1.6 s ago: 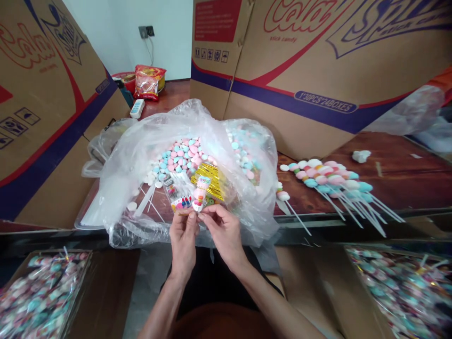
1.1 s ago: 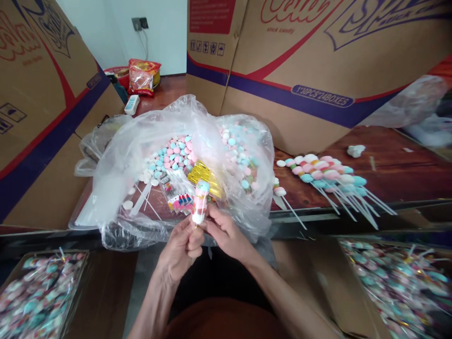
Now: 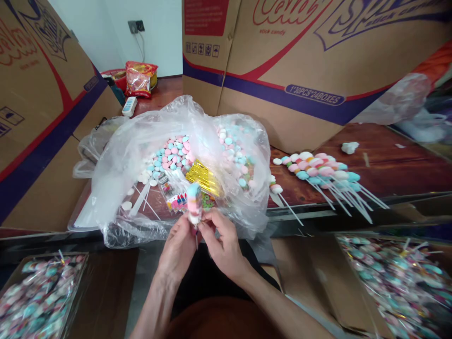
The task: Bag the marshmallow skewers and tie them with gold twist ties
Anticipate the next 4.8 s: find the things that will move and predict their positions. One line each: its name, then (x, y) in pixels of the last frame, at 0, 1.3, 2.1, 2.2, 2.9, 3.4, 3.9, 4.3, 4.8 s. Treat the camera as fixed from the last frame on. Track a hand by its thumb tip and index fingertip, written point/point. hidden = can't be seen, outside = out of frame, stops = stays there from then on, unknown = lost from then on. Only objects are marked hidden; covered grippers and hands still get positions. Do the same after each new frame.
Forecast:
clear printed candy sleeve: hidden hidden (166, 187) (162, 192) (231, 208) (289, 194) (254, 177) (250, 180) (253, 188)
pastel marshmallow skewer: hidden hidden hidden hidden hidden hidden (324, 166) (305, 198) (289, 209)
left hand: (185, 216)/(199, 216) (167, 191)/(165, 190) (162, 189)/(163, 191) (161, 189)/(161, 190) (237, 207)/(223, 205) (289, 189)/(267, 189) (250, 170)/(243, 173) (240, 171)/(240, 177) (251, 176)/(246, 179)

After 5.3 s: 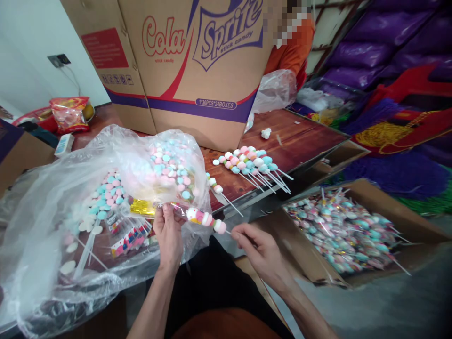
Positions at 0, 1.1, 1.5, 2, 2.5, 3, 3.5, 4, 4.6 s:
clear printed candy sleeve: (177, 211) (188, 202) (185, 204) (190, 204) (190, 204) (187, 205) (182, 200) (186, 205) (189, 205)
pastel marshmallow skewer: (207, 219) (198, 215) (200, 218) (205, 214) (207, 215) (202, 221) (203, 219) (202, 218) (199, 219)
left hand: (171, 203)/(175, 206) (195, 209)/(197, 208) (192, 198)/(191, 198) (200, 200)/(202, 204) (198, 199)/(205, 206) (189, 198)/(199, 206) (187, 201)/(189, 200) (191, 206)/(193, 207) (197, 209)/(200, 213)
right hand: (234, 232)/(233, 243) (217, 236)/(217, 246) (223, 239)/(223, 248) (232, 233)/(230, 243) (236, 232)/(233, 242) (221, 242)/(218, 254) (226, 240)/(225, 251) (226, 241)/(221, 252) (216, 241)/(213, 250)

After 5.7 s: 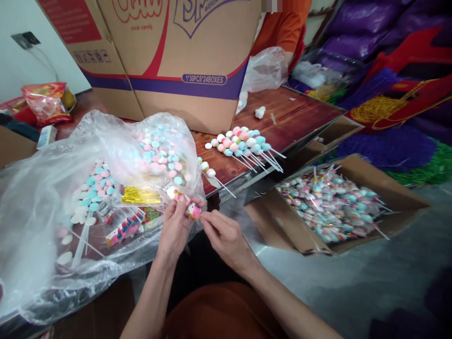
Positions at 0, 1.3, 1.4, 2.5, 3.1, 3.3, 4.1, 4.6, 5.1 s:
clear printed candy sleeve: (182, 201) (181, 188) (180, 189) (187, 186) (186, 187) (180, 189) (177, 202) (143, 216) (64, 243)
pastel marshmallow skewer: (185, 203) (183, 190) (181, 192) (188, 189) (187, 190) (181, 191) (178, 203) (143, 216) (66, 244)
left hand: (185, 194)/(191, 198) (195, 209)/(195, 208) (193, 209)/(192, 206) (188, 206)/(188, 201) (187, 209)/(191, 208) (189, 215)/(192, 220) (184, 207)/(189, 209) (158, 227)/(166, 220) (79, 257)/(94, 250)
right hand: (206, 220)/(197, 221) (201, 216)/(197, 222) (199, 221)/(196, 227) (199, 220)/(203, 232) (197, 221)/(201, 233) (197, 219)/(201, 231) (194, 230)/(197, 243) (162, 238)/(167, 245) (129, 212)/(128, 220)

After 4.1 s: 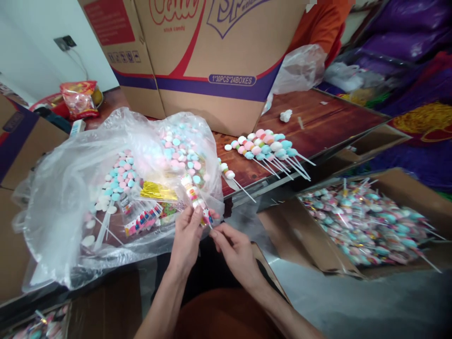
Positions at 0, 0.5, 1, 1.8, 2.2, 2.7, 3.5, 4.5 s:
clear printed candy sleeve: (196, 200) (162, 210) (92, 227) (121, 206) (149, 199) (123, 202) (148, 198) (197, 199)
pastel marshmallow skewer: (196, 202) (162, 210) (93, 228) (122, 208) (149, 201) (123, 204) (148, 200) (197, 201)
gold twist tie: hidden hidden hidden (147, 182) (147, 220) (157, 207) (149, 220) (203, 224)
left hand: (203, 206)/(207, 208) (177, 223)/(184, 216) (104, 241)/(116, 237) (128, 222)/(132, 225) (146, 222)/(149, 222) (127, 219)/(132, 226) (144, 220)/(148, 222) (202, 226)/(197, 222)
right hand: (211, 230)/(212, 243) (181, 233)/(184, 241) (147, 205)/(146, 213) (151, 185)/(149, 189) (151, 219)/(153, 226) (160, 209)/(158, 216) (157, 219)/(156, 227) (208, 222)/(204, 230)

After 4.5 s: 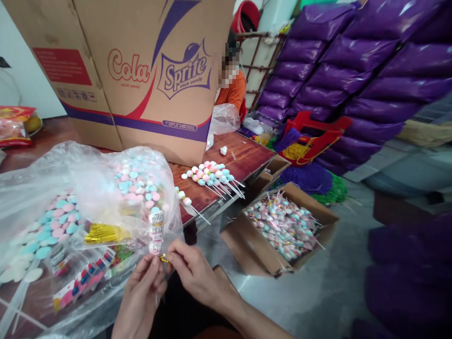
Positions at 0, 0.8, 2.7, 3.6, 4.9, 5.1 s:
clear printed candy sleeve: (156, 232) (213, 268) hidden hidden hidden hidden
pastel marshmallow skewer: (156, 234) (213, 268) hidden hidden hidden hidden
gold twist tie: (163, 258) (205, 236) hidden hidden hidden hidden
clear printed candy sleeve: hidden hidden (61, 290) (89, 285) (135, 254) (121, 254)
pile of unwrapped marshmallow skewers: (210, 175) (210, 175) (195, 184) (187, 188) stops
left hand: (161, 261)/(158, 257) (183, 233)/(194, 246) (59, 293)/(62, 286) (95, 274)/(86, 276) (123, 248)/(122, 253) (112, 250)/(113, 255)
right hand: (168, 255)/(164, 265) (211, 239)/(208, 248) (198, 175)/(201, 175) (109, 271)/(108, 280) (205, 192)/(207, 191) (209, 191)/(207, 193)

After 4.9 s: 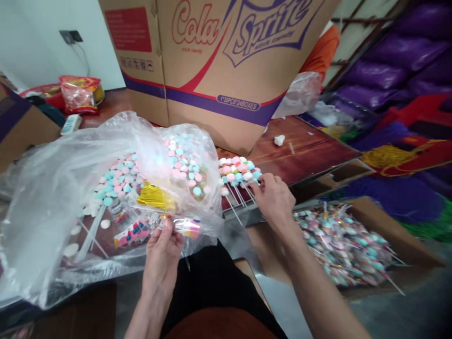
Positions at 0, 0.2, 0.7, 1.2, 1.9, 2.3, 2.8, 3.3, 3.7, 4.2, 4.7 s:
clear printed candy sleeve: (179, 226) (166, 222) (154, 223) (150, 227) (153, 223) (163, 229) (161, 228) (161, 230) (160, 230) stops
pink and white marshmallow skewer: (247, 175) (243, 171) (199, 227) (199, 230) (195, 235) (190, 241) (183, 237) (178, 237) (176, 243) (172, 241) (172, 236)
left hand: (171, 219)/(166, 221) (160, 216)/(159, 221) (144, 217)/(145, 220) (143, 220)/(143, 222) (143, 223)/(145, 225) (154, 223)/(156, 226) (154, 226)/(157, 227) (159, 229)/(162, 226) (157, 230)/(162, 228) (165, 228)/(166, 227) (165, 230)/(170, 228)
right hand: (252, 183)/(255, 183) (258, 182)/(254, 185) (230, 244)/(224, 251) (226, 246)/(222, 254) (226, 253)/(217, 255) (217, 249)/(214, 258) (210, 253)/(204, 257) (204, 254)/(198, 258) (196, 259)/(197, 273) (197, 259)/(190, 269) (192, 250)/(187, 260)

